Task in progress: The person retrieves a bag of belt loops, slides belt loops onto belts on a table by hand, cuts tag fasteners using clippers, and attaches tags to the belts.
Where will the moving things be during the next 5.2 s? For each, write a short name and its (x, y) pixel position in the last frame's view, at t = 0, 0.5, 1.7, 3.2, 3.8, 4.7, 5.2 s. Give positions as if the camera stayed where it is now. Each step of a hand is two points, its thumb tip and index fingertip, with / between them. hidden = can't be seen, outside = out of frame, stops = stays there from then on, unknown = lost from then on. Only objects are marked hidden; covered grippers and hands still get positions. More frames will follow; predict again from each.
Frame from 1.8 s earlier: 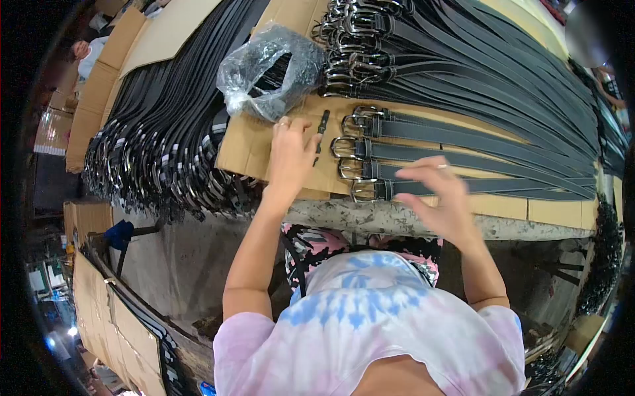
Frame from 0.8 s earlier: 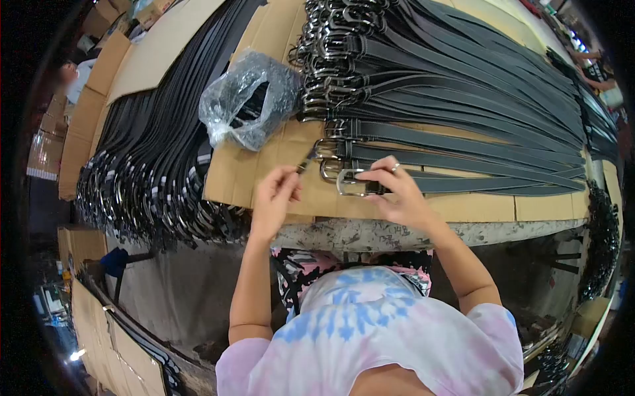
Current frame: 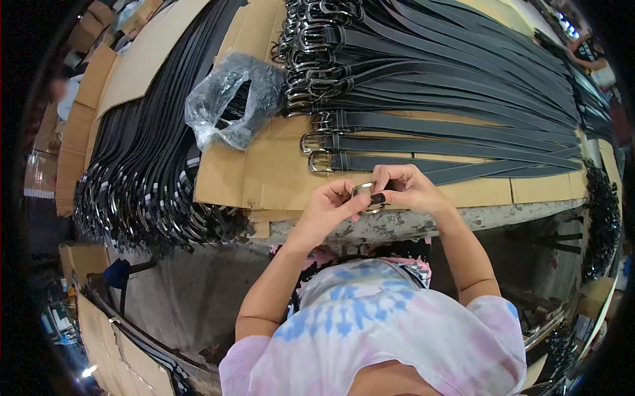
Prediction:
black belt with metal buckle: (476, 171) (489, 177) (458, 168) (477, 183) stops
black belt with metal buckle: (456, 150) (456, 150) (456, 150) (456, 150) (456, 150) (471, 153) (475, 152)
black plastic hanger tab: (369, 199) (343, 200) (321, 201) (313, 217) stops
black plastic hanger tab: hidden hidden hidden hidden (234, 99) (287, 140) (357, 151)
left hand: (362, 197)/(359, 201) (333, 204)/(332, 206) (306, 202)/(313, 194) (225, 127)/(222, 116) (229, 122)/(225, 112) (288, 128)/(300, 116) (351, 157)/(355, 161)
right hand: (377, 198)/(380, 199) (368, 203)/(361, 195) (335, 204)/(322, 192) (332, 177)/(331, 169) (332, 182)/(333, 176) (361, 154)/(357, 132) (371, 169)/(375, 154)

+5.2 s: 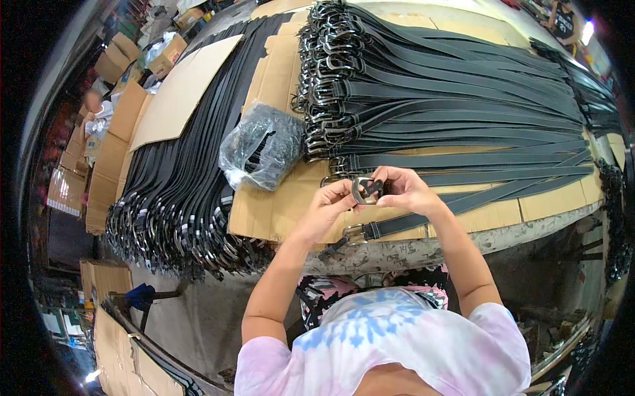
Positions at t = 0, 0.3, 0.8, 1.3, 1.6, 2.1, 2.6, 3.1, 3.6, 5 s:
black belt with metal buckle: (471, 178) (468, 179) (471, 181) (462, 181) (448, 183) (459, 180) (463, 184) (466, 195) (456, 199) (456, 199)
black plastic hanger tab: (365, 189) (362, 190) (361, 206) (341, 218) (335, 215) (336, 207) (324, 210) (314, 212) stops
bunch of white and brown tags: hidden hidden hidden (322, 192) (322, 192) (331, 203) (311, 186) (257, 155) (238, 160) (202, 157)
left hand: (359, 194)/(362, 198) (359, 195)/(361, 198) (350, 210)/(348, 212) (343, 218)/(337, 216) (331, 219)/(331, 218) (313, 177)/(316, 178) (285, 164)/(285, 171) (231, 141)/(231, 139) (201, 136)/(205, 137) (251, 158)/(247, 155)
right hand: (376, 203)/(379, 190) (370, 197)/(374, 200) (368, 210)/(367, 207) (350, 226)/(346, 221) (339, 221)/(341, 210) (356, 210)/(358, 202) (379, 201)/(384, 191) (341, 216)/(335, 204) (358, 221)/(351, 204) (361, 221)/(357, 205)

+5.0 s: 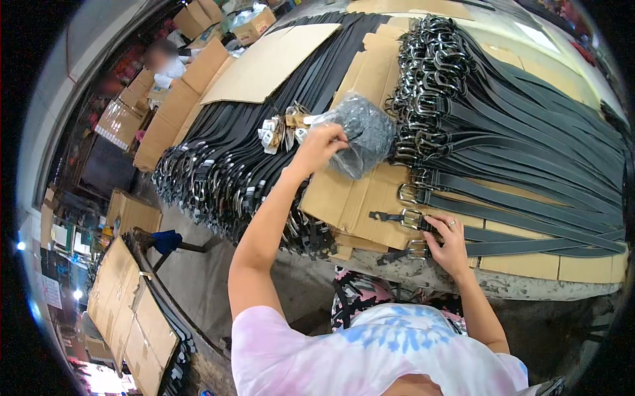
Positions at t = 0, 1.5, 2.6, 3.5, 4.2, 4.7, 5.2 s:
black belt with metal buckle: (516, 220) (530, 214) (538, 221) (516, 226) (509, 230) (514, 227) (531, 225)
black plastic hanger tab: hidden (394, 172) (442, 201) (417, 204) (405, 206) (391, 186) (381, 199)
left hand: (344, 144)/(341, 140) (381, 182)/(388, 179) (432, 195)/(439, 199) (414, 206)/(407, 208) (402, 207)/(403, 203) (391, 189)/(392, 185) (341, 146)/(344, 138)
right hand: (429, 235)/(431, 218) (422, 199)/(424, 193) (448, 204)/(450, 206) (434, 214)/(429, 204) (414, 209)/(416, 206) (428, 206)/(426, 189) (435, 211)/(435, 200)

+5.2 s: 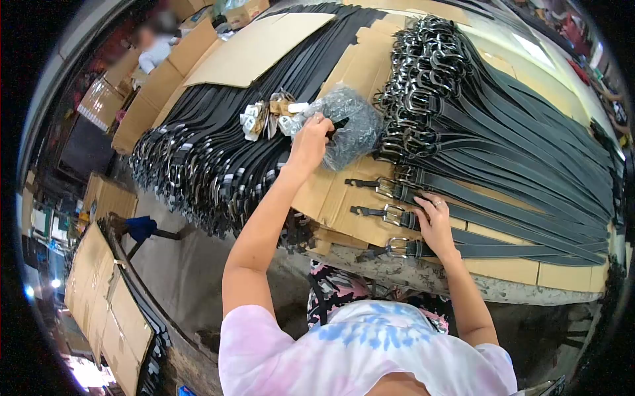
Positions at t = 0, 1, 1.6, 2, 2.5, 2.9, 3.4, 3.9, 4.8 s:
black belt with metal buckle: (506, 205) (515, 214) (535, 219) (536, 220) (528, 225) (530, 228) (525, 222) (507, 220) (523, 228)
black plastic hanger tab: (337, 125) (327, 126) (398, 179) (420, 209) (437, 206) (433, 216) (405, 235) (390, 240) (372, 204)
left hand: (327, 137)/(330, 129) (321, 108)/(325, 117) (398, 179)/(403, 175) (425, 191)/(430, 192) (433, 205)/(434, 205) (432, 219)/(424, 222) (404, 237)/(399, 237) (388, 241)/(390, 234) (333, 128)/(333, 124)
right hand: (419, 210)/(419, 199) (406, 191)/(409, 180) (455, 186)/(464, 181) (468, 192)/(477, 187) (448, 210)/(453, 205) (434, 222)/(440, 219) (422, 246)/(418, 241) (398, 245)/(403, 240) (427, 190)/(430, 183)

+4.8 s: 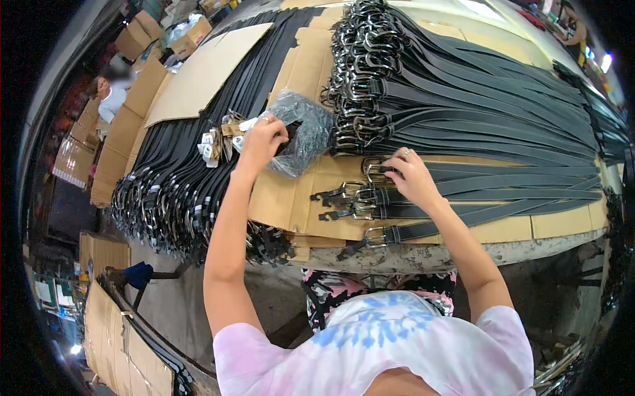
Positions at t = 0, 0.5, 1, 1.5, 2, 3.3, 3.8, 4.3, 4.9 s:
black belt with metal buckle: (481, 171) (478, 174) (497, 180) (514, 181) (515, 181) (488, 183) stops
black belt with metal buckle: (481, 169) (481, 169) (481, 169) (481, 169) (481, 169) (481, 169) (486, 172) (495, 175) (497, 177)
black plastic hanger tab: hidden hidden (281, 123) (369, 147) (424, 174) (380, 218) (376, 210) (356, 196) (338, 196)
left hand: (281, 137)/(280, 133) (285, 135)/(283, 128) (279, 132)/(273, 128) (365, 152)/(369, 149) (414, 177)/(420, 180) (378, 222)/(377, 216) (374, 214)/(375, 208) (365, 197)/(368, 192) (282, 137)/(283, 132)
right hand: (389, 174)/(390, 166) (382, 178)/(384, 175) (409, 179)/(411, 173) (432, 167)/(437, 162) (428, 181)/(430, 175) (386, 224)/(393, 212) (379, 168)/(378, 165) (391, 159)/(394, 156) (398, 173)/(402, 169)

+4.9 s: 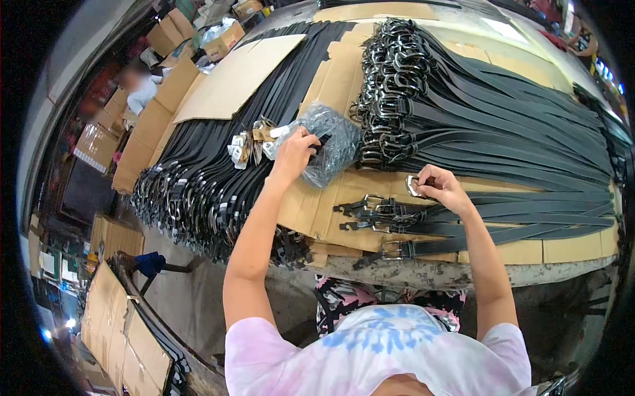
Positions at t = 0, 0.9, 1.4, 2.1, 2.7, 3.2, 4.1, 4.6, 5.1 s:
black belt with metal buckle: (511, 199) (524, 197) (522, 197) (514, 196) (510, 195) (499, 196) stops
black belt with metal buckle: hidden hidden hidden hidden hidden hidden (507, 165) (512, 168) (522, 171)
black plastic hanger tab: (319, 142) (427, 189) (433, 191) (394, 207) (394, 193) (371, 183) (364, 185) stops
left hand: (311, 147)/(313, 143) (416, 195)/(419, 193) (429, 191)/(421, 197) (394, 205)/(386, 205) (383, 193)/(382, 189) (370, 182)/(371, 177) (311, 156)/(314, 149) (306, 144)/(307, 137) (296, 114)/(294, 118)
right hand: (418, 189)/(422, 186) (441, 184)/(448, 179) (430, 193)/(433, 192) (399, 218)/(397, 213) (401, 195)/(403, 184) (412, 200)/(409, 194) (412, 159)/(410, 154) (408, 155)/(410, 150) (422, 159)/(425, 155)

